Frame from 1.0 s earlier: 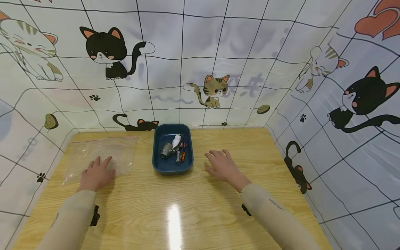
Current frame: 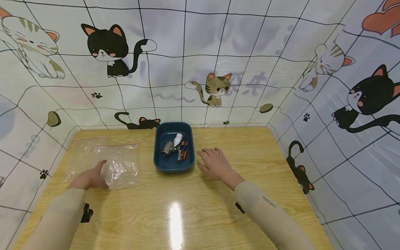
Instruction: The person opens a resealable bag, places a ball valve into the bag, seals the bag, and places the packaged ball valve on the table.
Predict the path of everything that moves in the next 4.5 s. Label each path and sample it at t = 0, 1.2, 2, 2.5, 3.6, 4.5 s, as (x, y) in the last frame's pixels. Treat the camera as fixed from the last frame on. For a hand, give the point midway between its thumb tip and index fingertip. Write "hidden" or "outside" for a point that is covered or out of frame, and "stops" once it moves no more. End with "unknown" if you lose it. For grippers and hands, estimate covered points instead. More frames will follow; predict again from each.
clear resealable bag with red zip line: (112, 167) (120, 173) (124, 184) (145, 186) (179, 189) (183, 190)
left hand: (108, 171) (122, 152) (131, 160) (150, 164) (187, 167) (191, 169)
right hand: (201, 159) (201, 161) (201, 162) (194, 163) (190, 170) (192, 172)

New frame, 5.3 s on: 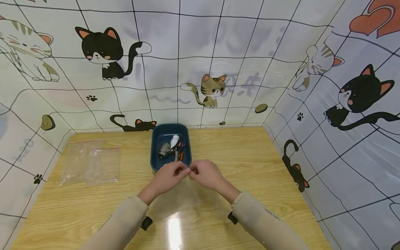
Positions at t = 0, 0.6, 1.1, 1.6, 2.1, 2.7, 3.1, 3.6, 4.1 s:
left hand: (191, 172) (186, 173) stops

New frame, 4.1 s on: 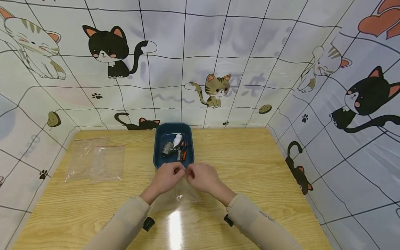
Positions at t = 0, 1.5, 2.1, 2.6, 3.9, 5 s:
left hand: (186, 173) (183, 170) (188, 178) (184, 183) (178, 183) (173, 181)
right hand: (190, 177) (193, 184) (190, 176) (196, 175) (195, 175) (189, 162)

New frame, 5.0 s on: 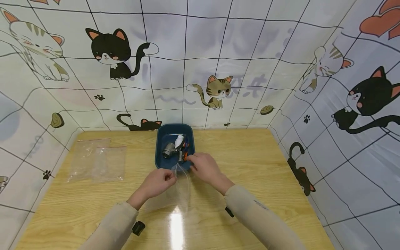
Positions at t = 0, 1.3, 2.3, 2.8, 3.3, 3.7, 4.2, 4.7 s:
metal ball valve with lever handle: (169, 150) (167, 151) (167, 154) (168, 155) (169, 152) (174, 152) (179, 154) (186, 157)
right hand: (191, 163) (172, 150) (167, 154) (167, 156) (167, 152) (173, 151) (177, 147) (183, 149)

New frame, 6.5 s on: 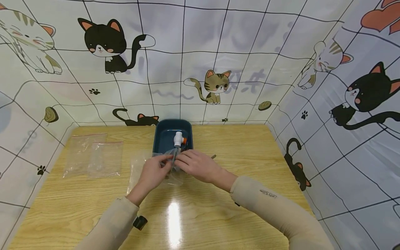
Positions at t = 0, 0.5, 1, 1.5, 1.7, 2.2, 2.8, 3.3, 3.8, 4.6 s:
clear resealable bag with red zip line: (158, 171) (160, 170) (160, 170) (162, 171) (162, 172) (164, 175) (166, 179) (167, 181) (167, 181) (176, 180)
metal ball valve with lever handle: (179, 165) (180, 165) (179, 166) (177, 169) (176, 171) (176, 174) (174, 181) (171, 182) (169, 182) (178, 180)
left hand: (176, 159) (178, 159) (178, 158) (177, 157) (176, 158) (177, 159) (174, 161) (174, 159) (170, 158) (164, 167)
right hand: (181, 163) (183, 160) (183, 164) (178, 169) (177, 169) (177, 171) (178, 176) (179, 175) (179, 176) (184, 167)

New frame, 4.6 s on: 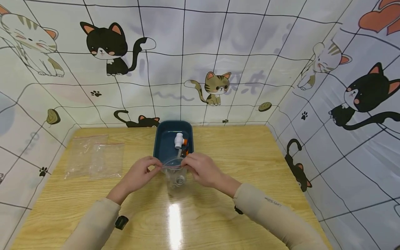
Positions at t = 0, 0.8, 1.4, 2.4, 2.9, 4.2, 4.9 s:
left hand: (165, 168) (171, 173) (173, 172) (170, 168) (170, 168) (175, 169) (175, 168)
right hand: (185, 168) (200, 166) (201, 163) (196, 163) (177, 168) stops

